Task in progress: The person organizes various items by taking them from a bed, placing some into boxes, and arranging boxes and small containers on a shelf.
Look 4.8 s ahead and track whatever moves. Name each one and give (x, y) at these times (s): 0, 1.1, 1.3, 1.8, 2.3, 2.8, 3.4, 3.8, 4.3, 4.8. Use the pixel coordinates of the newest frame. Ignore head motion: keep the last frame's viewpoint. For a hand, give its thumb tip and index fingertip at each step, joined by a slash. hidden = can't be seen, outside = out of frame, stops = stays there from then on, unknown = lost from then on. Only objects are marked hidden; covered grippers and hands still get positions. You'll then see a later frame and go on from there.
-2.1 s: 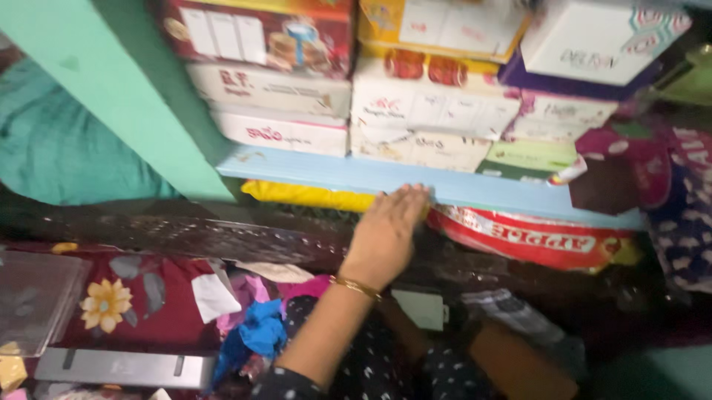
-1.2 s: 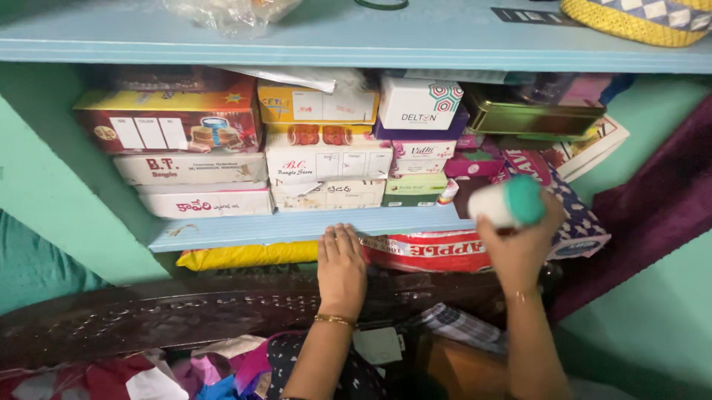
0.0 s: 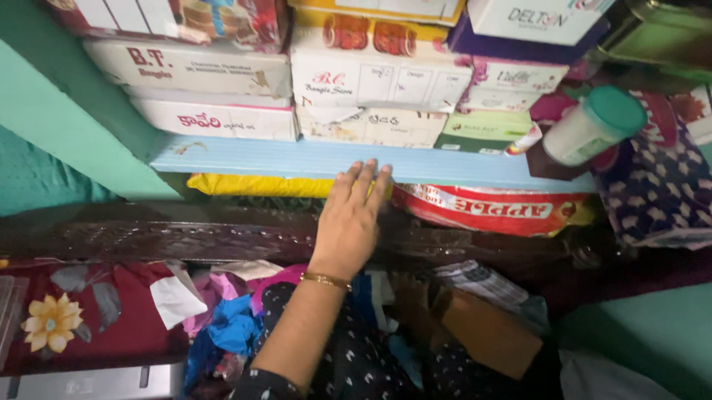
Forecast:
white Vivo cable box: (382, 289) (342, 298) (172, 376) outside outside outside outside outside (178, 384) (176, 390)
left hand: (369, 206)/(384, 163) (288, 342)/(263, 243) outside/(30, 362) outside outside outside outside outside outside outside
right hand: (386, 306)/(387, 283) (415, 324)/(426, 325) (324, 369)/(280, 285) outside outside (77, 388)/(79, 377) (149, 366)/(143, 335) (218, 339)/(191, 305) (220, 364)/(207, 334) (221, 377)/(214, 340)

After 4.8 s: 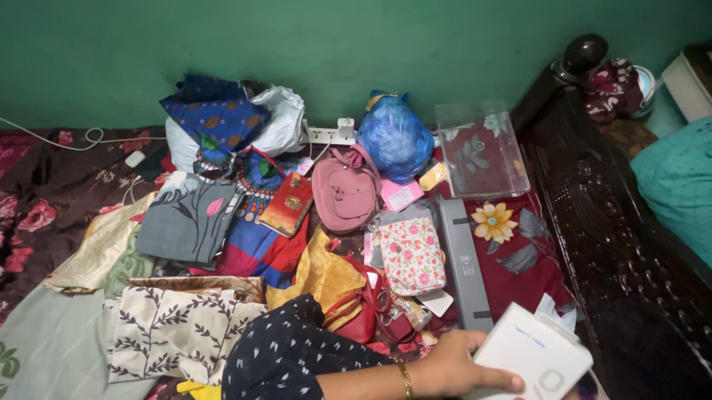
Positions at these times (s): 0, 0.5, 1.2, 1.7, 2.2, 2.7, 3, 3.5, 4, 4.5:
white Vivo cable box: (531, 358) (512, 358) (518, 356) (534, 356) (555, 331) (560, 358) (585, 383) (596, 392) (597, 389) (588, 388)
left hand: (517, 390)/(500, 369) (504, 371)/(501, 356) (484, 363)/(495, 345) (524, 376)/(526, 304) (514, 337)/(488, 249) (546, 393)/(551, 334) outside/(563, 366) (543, 393)/(543, 361) outside/(539, 372) (519, 364)/(516, 359)
right hand: (514, 374)/(533, 351) (520, 391)/(537, 357) (552, 387)/(580, 350) (557, 383)/(564, 384) (628, 399)/(635, 399) (593, 378)/(604, 361) (618, 395)/(630, 379) outside/(653, 391) outside outside/(673, 382)

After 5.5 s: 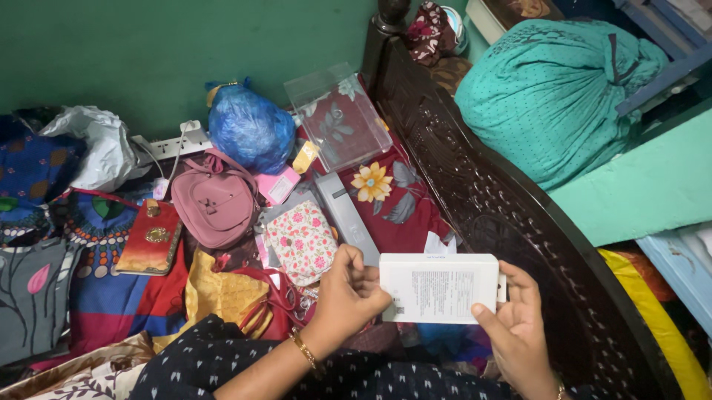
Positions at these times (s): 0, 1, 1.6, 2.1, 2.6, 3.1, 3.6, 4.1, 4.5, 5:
white Vivo cable box: (438, 289) (423, 298) (433, 271) (438, 277) (442, 282) (441, 287) (439, 295) (440, 301) (451, 275) (439, 283)
left hand: (384, 290)/(360, 268) (399, 306)/(410, 293) (377, 273)/(380, 227) (373, 270)/(392, 255) (390, 286)/(392, 237) (388, 295)/(392, 250) (389, 280)/(400, 261) (384, 311)/(398, 281) (388, 265)/(401, 257) (378, 265)/(392, 260)
right hand: (477, 309)/(499, 263) (456, 303)/(448, 270) (481, 295)/(485, 258) (479, 302)/(485, 262) (481, 307)/(493, 262) (481, 314)/(492, 265) (483, 315)/(493, 270) (486, 316)/(491, 263) (491, 296)/(505, 249) (482, 304)/(495, 258)

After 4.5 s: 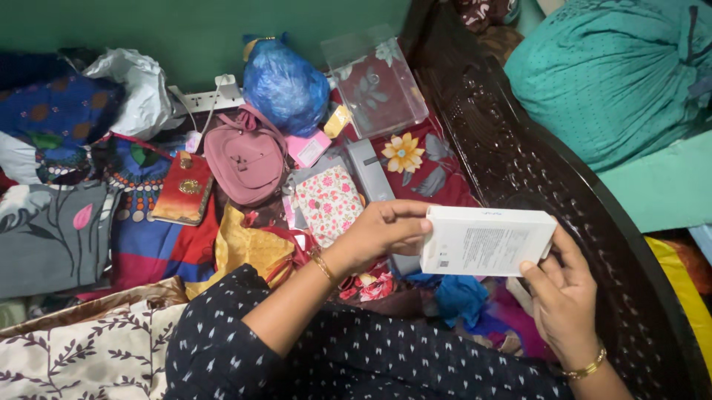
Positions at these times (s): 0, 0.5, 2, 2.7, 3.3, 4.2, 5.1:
white Vivo cable box: (487, 241) (473, 248) (468, 246) (471, 248) (474, 244) (469, 245) (475, 247)
left hand: (426, 224)/(437, 219) (413, 224)/(427, 221) (419, 227)/(432, 203) (417, 246)/(436, 207) (420, 238)/(436, 195) stops
right hand: (526, 266)/(546, 222) (516, 273)/(535, 229) (507, 277)/(520, 246) (510, 282)/(519, 246) (511, 280)/(513, 248) (503, 284)/(513, 251) (516, 282)/(528, 242)

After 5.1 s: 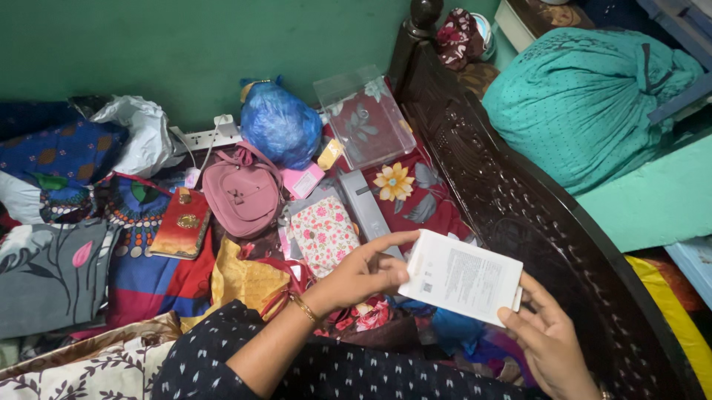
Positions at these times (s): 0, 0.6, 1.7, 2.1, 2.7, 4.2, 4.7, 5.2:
white Vivo cable box: (461, 278) (437, 290) (419, 289) (439, 288) (448, 211) (432, 199) stops
pink plastic bag: hidden hidden hidden hidden (448, 280) (391, 216) (410, 253) (396, 322)
white folded paper: hidden (455, 251) (455, 251) (455, 251) (455, 251) (460, 199) (456, 301) (456, 301)
left hand: (405, 272)/(416, 231) (402, 330)/(413, 246) (359, 232)/(399, 238) (409, 288)/(422, 260) (364, 221)/(364, 211) (391, 241)/(372, 214) (367, 220)/(389, 225) (381, 235)/(414, 257)
right hand: (504, 311)/(513, 271) (482, 321)/(482, 288) (464, 313)/(475, 281) (480, 303)/(471, 284) (468, 246)/(474, 217) (433, 239)/(433, 219) (450, 239)/(525, 194) (418, 297)/(433, 235)

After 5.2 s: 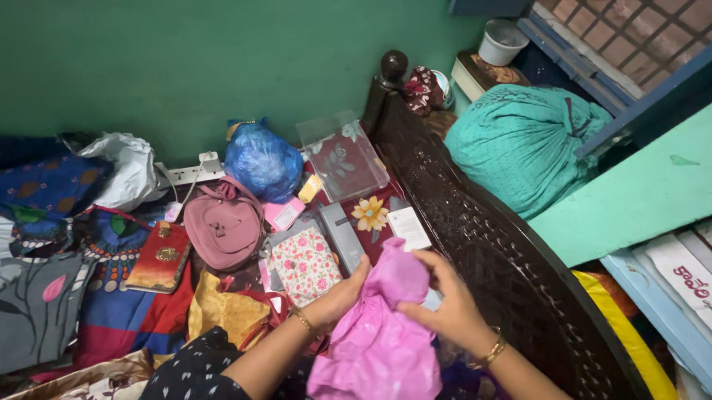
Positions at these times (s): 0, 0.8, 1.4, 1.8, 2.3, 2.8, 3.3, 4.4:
pink plastic bag: (382, 333) (401, 298) (428, 223) (404, 247) (395, 248) (426, 248) (420, 260) (415, 232)
left hand: (365, 257)/(395, 279) (360, 299)/(374, 288) (364, 265)/(355, 244) (389, 293)/(387, 258) (376, 276)/(387, 262) (330, 225)/(330, 215) (367, 277)/(369, 255) (372, 281)/(367, 255)
right hand: (401, 312)/(412, 255) (447, 270)/(436, 273) (443, 281)/(438, 253) (455, 274)/(442, 262) (414, 280)/(406, 269) (473, 256)/(457, 255) (494, 259)/(471, 254) (495, 258)/(470, 254)

